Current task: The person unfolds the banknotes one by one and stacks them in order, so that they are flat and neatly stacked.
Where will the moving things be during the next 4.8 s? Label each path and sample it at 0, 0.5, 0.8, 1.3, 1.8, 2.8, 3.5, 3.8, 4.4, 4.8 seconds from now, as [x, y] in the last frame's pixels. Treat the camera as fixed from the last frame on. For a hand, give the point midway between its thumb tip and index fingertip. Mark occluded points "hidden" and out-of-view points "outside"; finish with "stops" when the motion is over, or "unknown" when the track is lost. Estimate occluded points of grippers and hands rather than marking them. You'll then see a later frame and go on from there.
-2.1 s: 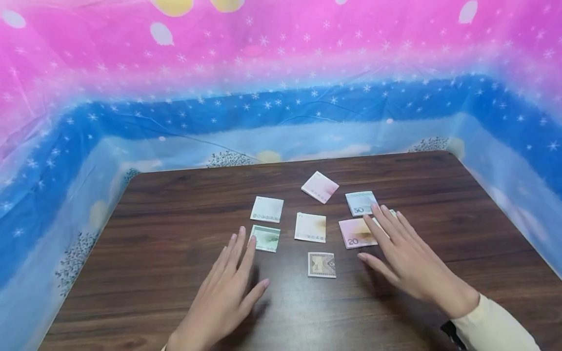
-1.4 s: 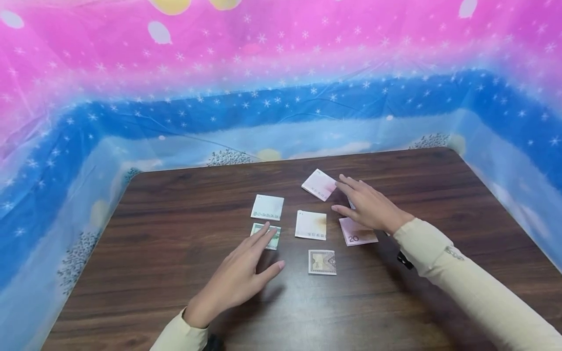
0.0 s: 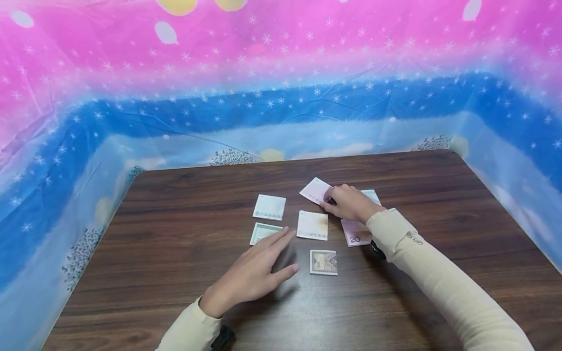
pink 100 banknote: [318, 192] [318, 190] [319, 186] [315, 190] [304, 202] [295, 230] [299, 234] [301, 236] [302, 238] [305, 240]
left hand: [291, 244] [292, 245] [292, 241] [286, 227] [278, 210] [278, 227] [282, 231] stops
right hand: [315, 203] [318, 198] [322, 193] [321, 186] [314, 195] [307, 215] [308, 223] [309, 225] [311, 227] [314, 228]

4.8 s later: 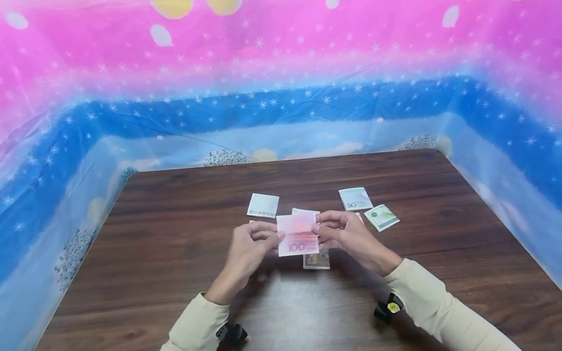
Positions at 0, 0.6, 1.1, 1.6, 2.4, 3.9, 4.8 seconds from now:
pink 100 banknote: [298, 235] [298, 235] [298, 237] [300, 240] [302, 239] [311, 242] [310, 284]
left hand: [278, 229] [278, 230] [281, 232] [287, 234] [292, 235] [273, 236] [269, 279]
right hand: [307, 224] [307, 224] [303, 224] [300, 229] [300, 227] [320, 225] [331, 269]

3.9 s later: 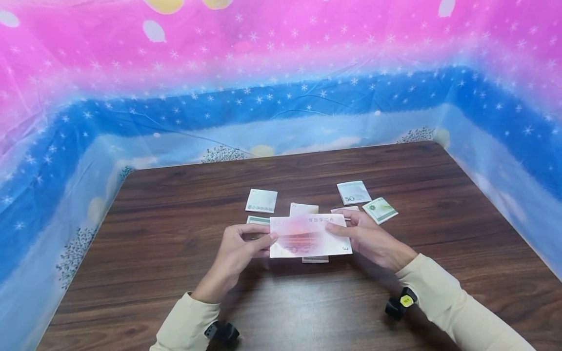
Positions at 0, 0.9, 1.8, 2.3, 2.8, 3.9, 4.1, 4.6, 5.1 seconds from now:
pink 100 banknote: [309, 236] [309, 277] [307, 292] stops
left hand: [271, 232] [268, 274] [266, 288] [266, 283] [266, 250] [271, 241] stops
right hand: [318, 220] [329, 263] [325, 274] [326, 271] [320, 242] [341, 194] stops

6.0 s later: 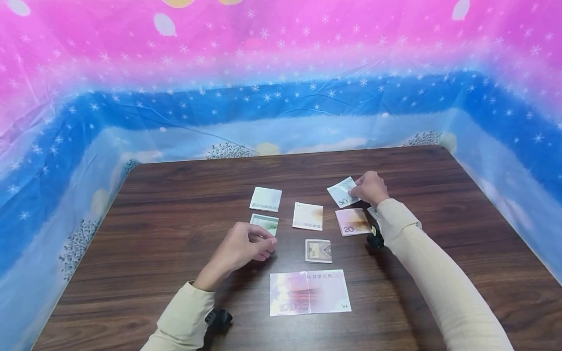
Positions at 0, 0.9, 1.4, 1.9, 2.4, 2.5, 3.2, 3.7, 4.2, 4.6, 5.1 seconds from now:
pale green 50 banknote: [344, 192] [323, 204] [311, 223] [308, 228] [304, 227] [303, 227] [301, 228] [304, 232] [308, 235] [307, 251] [308, 274]
left hand: [270, 238] [281, 221] [287, 221] [287, 225] [290, 221] [291, 220] [292, 221] [282, 224] [274, 230] [272, 243] [273, 266]
right hand: [343, 191] [328, 202] [316, 219] [314, 224] [304, 227] [302, 229] [297, 231] [311, 229] [318, 230] [327, 243] [330, 265]

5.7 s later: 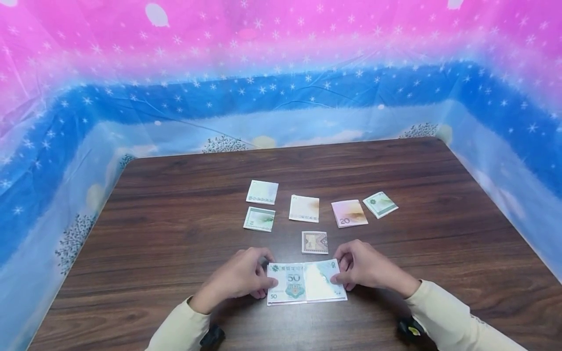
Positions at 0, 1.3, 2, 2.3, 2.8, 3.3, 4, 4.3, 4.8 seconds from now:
pale green 50 banknote: [262, 192] [262, 192] [266, 192] [272, 188] [282, 185] [283, 184] [289, 182] [292, 180] [296, 181]
left hand: [271, 271] [256, 211] [255, 203] [262, 203] [272, 200] [275, 199] [279, 196] [283, 193] [281, 183]
right hand: [326, 270] [309, 220] [293, 189] [293, 184] [293, 181] [293, 179] [293, 182] [294, 179] [298, 181]

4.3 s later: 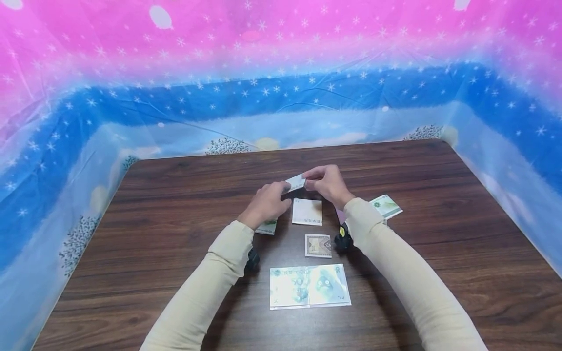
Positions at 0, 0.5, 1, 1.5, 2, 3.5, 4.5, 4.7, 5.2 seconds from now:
pale green 50 banknote: [295, 182] [299, 183] [296, 197] [298, 211] [299, 217] [301, 217] [308, 265] [310, 280] [310, 286]
left hand: [286, 195] [284, 186] [280, 190] [281, 207] [282, 213] [287, 211] [278, 255] [279, 269] [278, 274]
right hand: [297, 181] [301, 183] [302, 197] [304, 209] [305, 213] [302, 218] [328, 255] [329, 267] [328, 272]

